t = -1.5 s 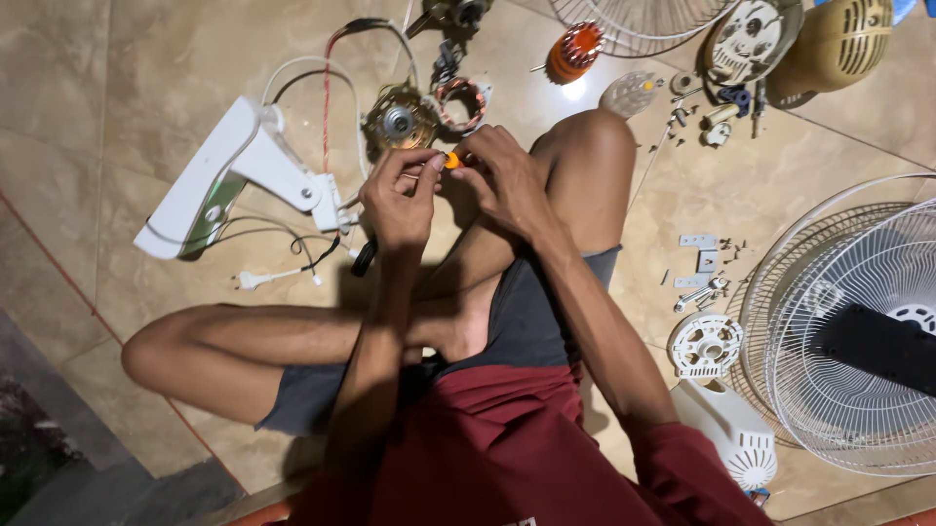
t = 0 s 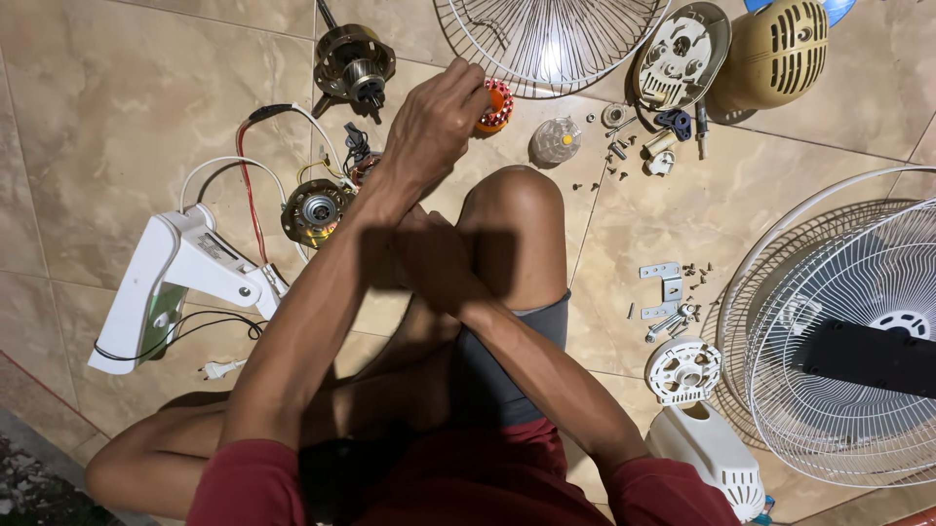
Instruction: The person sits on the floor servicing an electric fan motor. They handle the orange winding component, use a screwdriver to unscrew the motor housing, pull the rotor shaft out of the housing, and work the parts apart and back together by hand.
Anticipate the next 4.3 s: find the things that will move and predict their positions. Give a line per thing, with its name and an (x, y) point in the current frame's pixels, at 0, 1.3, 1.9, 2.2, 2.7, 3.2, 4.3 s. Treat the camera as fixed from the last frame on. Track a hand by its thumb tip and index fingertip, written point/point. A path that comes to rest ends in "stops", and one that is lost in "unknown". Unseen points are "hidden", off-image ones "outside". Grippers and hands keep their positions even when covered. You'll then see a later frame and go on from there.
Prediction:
orange-handled screwdriver: hidden (333, 300) (347, 310) (357, 307) (361, 312) (375, 310) (370, 313)
left hand: (468, 108)/(481, 103) (335, 302)/(330, 285) (349, 314)/(350, 293) (358, 313)/(355, 293) (364, 317)/(361, 297) (375, 318)/(375, 303) (367, 319)/(372, 298)
right hand: (402, 256)/(400, 248) (458, 141)/(452, 109) (376, 285)/(377, 276) (369, 298)/(364, 290) (378, 301)/(370, 294) (365, 304)/(344, 286) (378, 304)/(360, 271)

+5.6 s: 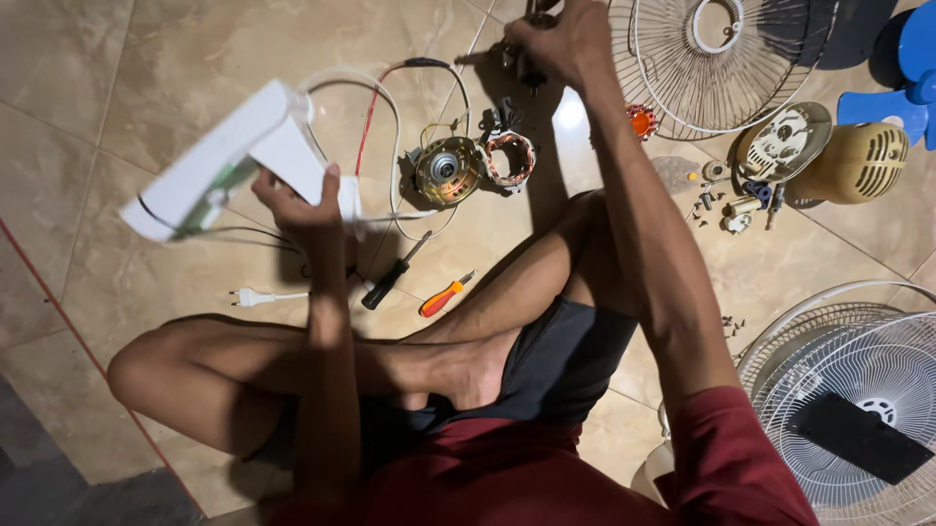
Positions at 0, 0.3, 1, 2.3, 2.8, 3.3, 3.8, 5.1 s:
white and green fan stand with cord: (241, 158) (244, 59) (254, 14) (263, 38) stops
brass motor housing with rotor and shaft: (535, 44) (536, 55) (539, 43) (504, 113) (495, 167) (496, 188) (399, 225) (404, 300)
left hand: (334, 170)/(274, 159) (344, 103)/(276, 74) (342, 78)/(283, 42) (505, 136)/(473, 83) (475, 184)/(458, 140) (470, 203)/(447, 152) (381, 239)/(381, 205) (336, 240)/(363, 202)
right hand: (512, 28)/(542, 14) (547, 11)/(556, 15) (562, 1)/(568, 8) (530, 114)/(537, 99) (491, 230)/(518, 103) (490, 230)/(498, 129) (545, 164)/(544, 150) (489, 269)/(469, 260)

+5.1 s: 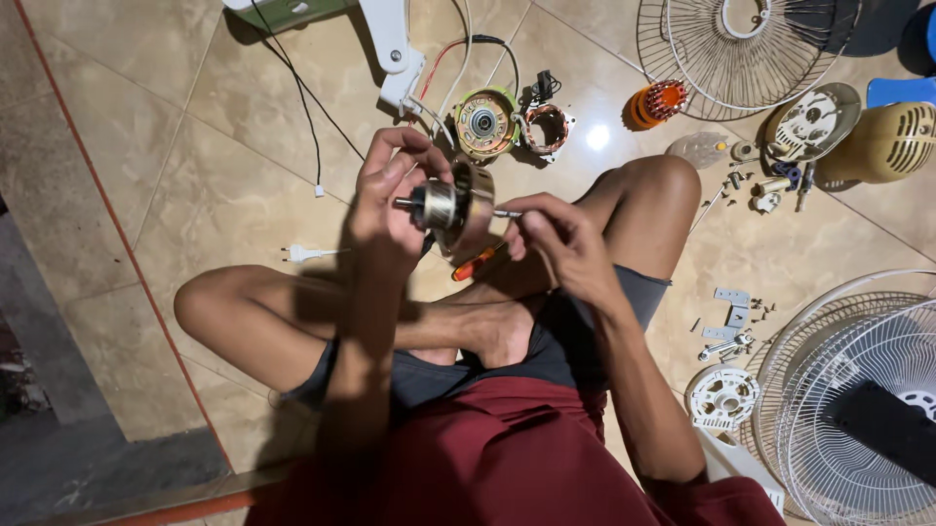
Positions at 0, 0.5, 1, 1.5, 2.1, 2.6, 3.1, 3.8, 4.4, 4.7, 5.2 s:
brass motor housing with rotor and shaft: (458, 207) (484, 220) (440, 221) (379, 204) (357, 197) (405, 216) (470, 241) (489, 247) (468, 216) (425, 187) (430, 186)
small dark ring washer: hidden hidden hidden hidden hidden hidden (511, 287) (516, 268) (566, 275) (487, 282) (474, 287)
left hand: (398, 165)/(421, 141) (405, 238)/(376, 155) (476, 278)/(438, 176) (419, 261)/(360, 177) (346, 272)/(379, 207) (463, 270)/(358, 190) (505, 255)/(411, 212) (503, 261)/(431, 220) (506, 256)/(433, 190) (447, 224)/(453, 184) (441, 221)/(477, 205)
right hand: (526, 219)/(506, 214) (523, 229)/(509, 234) (514, 227)/(491, 232) (517, 202)/(518, 191) (491, 203)/(490, 191) (559, 215)/(568, 191) (503, 299)/(523, 274) (507, 286)/(525, 252) (550, 285)/(571, 266) (492, 297)/(498, 273) (485, 296)/(487, 277)

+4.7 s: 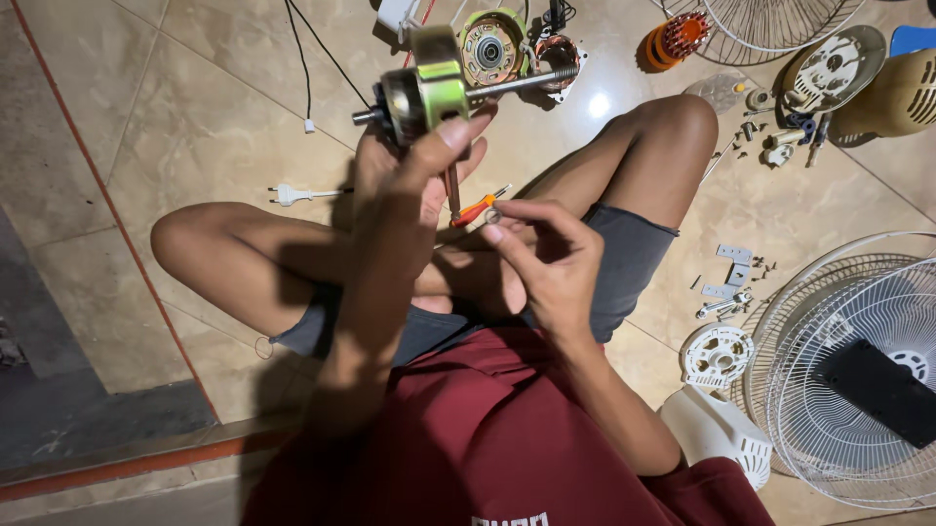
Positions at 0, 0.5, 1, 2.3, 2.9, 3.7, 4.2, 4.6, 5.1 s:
brass motor housing with rotor and shaft: (429, 96) (436, 84) (440, 80) (485, 111) (480, 106) (519, 59) (579, 137) (587, 179) (569, 188)
small dark ring washer: (490, 216) (476, 222) (492, 210) (513, 180) (526, 185) (573, 228) (636, 246) (678, 257) (721, 270)
left hand: (453, 137)/(459, 99) (448, 122)/(487, 116) (439, 114)/(484, 90) (488, 158)/(520, 116) (460, 139)/(533, 120) (513, 94)/(550, 88) (601, 190)/(560, 106) (584, 233)/(581, 153) (556, 237)/(559, 161)
right hand: (494, 232)/(502, 207) (487, 232)/(489, 211) (488, 220)/(508, 201) (526, 196)/(531, 179) (569, 203)/(546, 182) (586, 238)/(596, 229) (714, 282)/(731, 282) (712, 266)/(739, 242) (658, 260)/(661, 257)

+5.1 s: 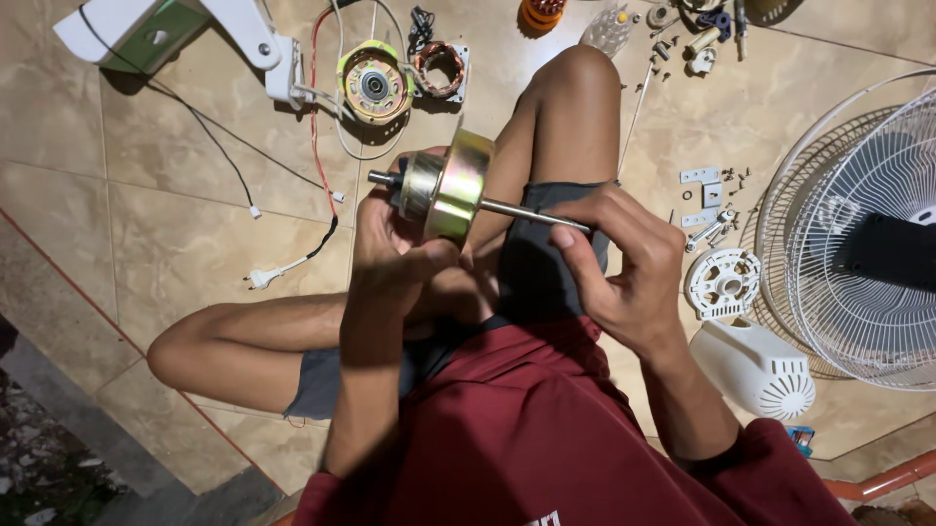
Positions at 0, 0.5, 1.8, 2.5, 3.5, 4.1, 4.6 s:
brass motor housing with rotor and shaft: (450, 190) (456, 196) (451, 220) (466, 254) (358, 230) (264, 326) (321, 322)
left hand: (448, 242)/(446, 164) (470, 268)/(443, 163) (488, 293)/(433, 186) (524, 306)/(426, 202) (386, 279)/(314, 180) (308, 391)/(225, 254) (340, 402)/(252, 251)
right hand: (561, 225)/(563, 221) (557, 220)/(544, 224) (533, 243)/(536, 224) (531, 241)/(546, 228) (211, 335)/(210, 315) (454, 213)/(411, 185) (427, 269)/(411, 247)

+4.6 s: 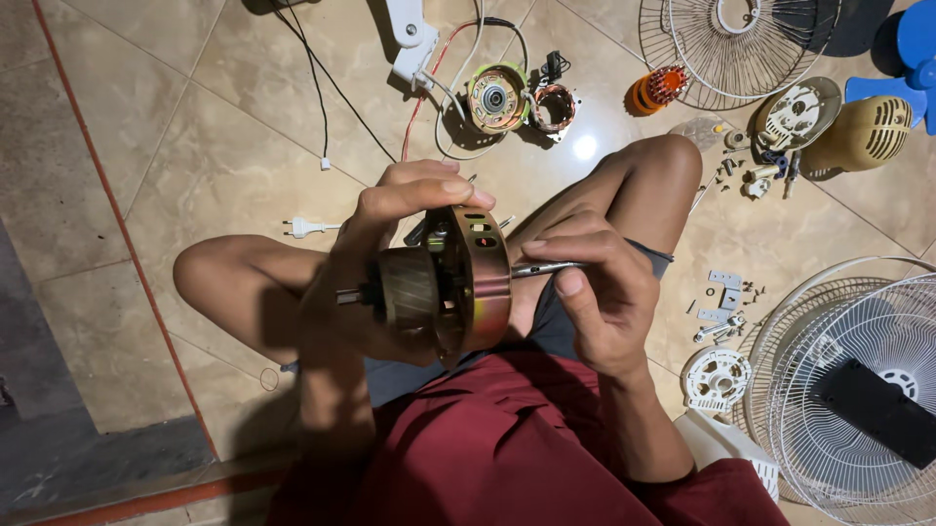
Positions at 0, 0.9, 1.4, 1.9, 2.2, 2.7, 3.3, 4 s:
brass motor housing with rotor and shaft: (456, 283) (516, 260) (522, 224) (520, 208) (518, 207) (515, 207) (507, 205) (496, 189)
left hand: (460, 361)/(452, 196) (526, 321)/(491, 183) (552, 296)/(510, 174) (537, 282)/(529, 219) (537, 276)/(531, 207) (542, 273)/(518, 198) (523, 245)/(450, 157) (509, 207)/(427, 144)
right hand: (561, 271)/(541, 247) (561, 254)/(556, 238) (574, 242)/(561, 239) (573, 239)/(553, 235) (567, 238)/(557, 233) (624, 224)/(557, 237) (500, 263)/(543, 189) (574, 307)/(582, 224)

